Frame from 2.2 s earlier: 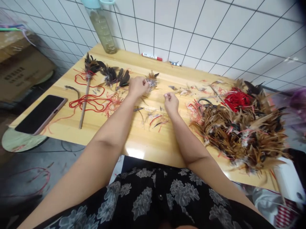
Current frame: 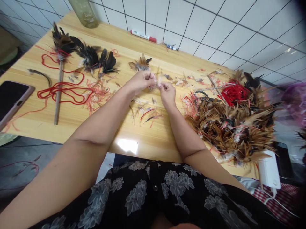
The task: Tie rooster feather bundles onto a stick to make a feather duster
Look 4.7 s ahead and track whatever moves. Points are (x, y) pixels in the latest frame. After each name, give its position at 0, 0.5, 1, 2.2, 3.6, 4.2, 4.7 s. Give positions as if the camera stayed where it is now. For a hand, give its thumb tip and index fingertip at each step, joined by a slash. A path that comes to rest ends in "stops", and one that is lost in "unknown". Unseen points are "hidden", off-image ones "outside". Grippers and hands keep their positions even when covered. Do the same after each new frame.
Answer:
small pale feather tuft: (159, 79) (162, 80) (163, 77) (159, 80) (165, 74) (166, 76) (161, 76)
left hand: (156, 83)/(154, 82) (149, 74)/(148, 76) (150, 88)/(147, 90) (157, 86)/(156, 86) (148, 74)/(148, 75) (154, 77)/(153, 77) (160, 83)/(158, 82)

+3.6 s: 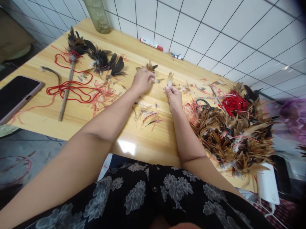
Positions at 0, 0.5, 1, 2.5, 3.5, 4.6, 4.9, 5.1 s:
brown feather bundle: (150, 67) (150, 67) (150, 67) (156, 79) (165, 80) (164, 81) (160, 78) (158, 76)
left hand: (153, 80)/(153, 80) (159, 82)/(158, 82) (164, 88)/(162, 88) (149, 85)/(148, 85) (164, 90)/(161, 88) (163, 91)/(159, 91) (163, 87)/(159, 88) (164, 84)/(161, 85)

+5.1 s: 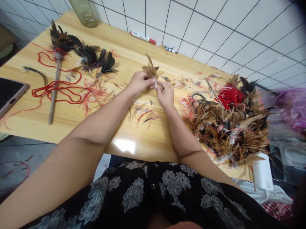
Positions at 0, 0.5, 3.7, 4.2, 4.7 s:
brown feather bundle: (151, 71) (153, 73) (187, 68) (191, 66) (192, 67)
left hand: (158, 79)/(155, 81) (159, 85)/(156, 83) (164, 84)/(167, 81) (172, 82)/(176, 80) (163, 79)/(165, 80)
right hand: (154, 85)/(154, 83) (153, 86)/(153, 89) (179, 72)/(172, 79) (184, 69)/(176, 78) (184, 73)/(176, 78)

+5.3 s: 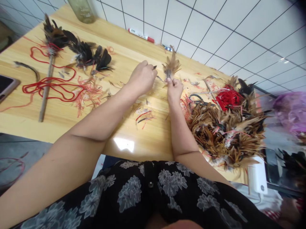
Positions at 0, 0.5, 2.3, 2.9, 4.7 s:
brown feather bundle: (171, 67) (163, 69) (163, 68) (159, 72) (168, 70)
left hand: (154, 76)/(155, 80) (154, 73)/(159, 76) (158, 80)/(159, 81) (160, 83)/(159, 82) (140, 68)/(136, 69)
right hand: (168, 78)/(165, 82) (158, 81)/(158, 87) (160, 81)/(158, 86) (159, 86)/(156, 89) (165, 75)/(164, 83)

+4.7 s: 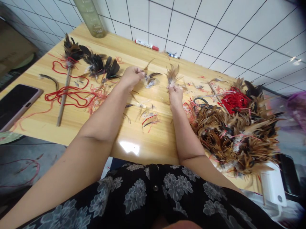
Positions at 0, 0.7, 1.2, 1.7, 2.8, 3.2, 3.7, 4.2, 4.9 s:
brown feather bundle: (172, 76) (172, 76) (171, 76) (165, 77) (171, 76) (171, 77) (168, 77) (169, 78) (166, 78)
dark-tipped feather tuft: (152, 79) (152, 79) (152, 79) hidden (152, 79) (156, 74) (164, 71) (157, 75) (158, 73)
left hand: (146, 74)/(142, 75) (144, 85)/(140, 84) (149, 76)/(145, 77) (163, 87)/(158, 85) (147, 86)/(146, 87) (152, 80)/(149, 81) (165, 87)/(159, 83) (165, 88)/(164, 86) (163, 85)/(158, 85)
right hand: (169, 80)/(168, 88) (169, 84)/(167, 89) (167, 84)/(166, 89) (161, 85)/(159, 89) (167, 84)/(166, 88) (166, 84)/(164, 89) (162, 85)/(160, 89) (165, 85)/(162, 88) (161, 86)/(163, 93)

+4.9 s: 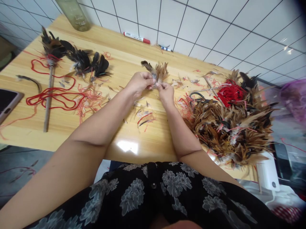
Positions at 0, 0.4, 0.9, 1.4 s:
brown feather bundle: (160, 73) (161, 76) (160, 77) (150, 71)
left hand: (157, 81)/(152, 81) (157, 87)/(156, 87) (160, 86)/(154, 87) (149, 80)/(147, 80)

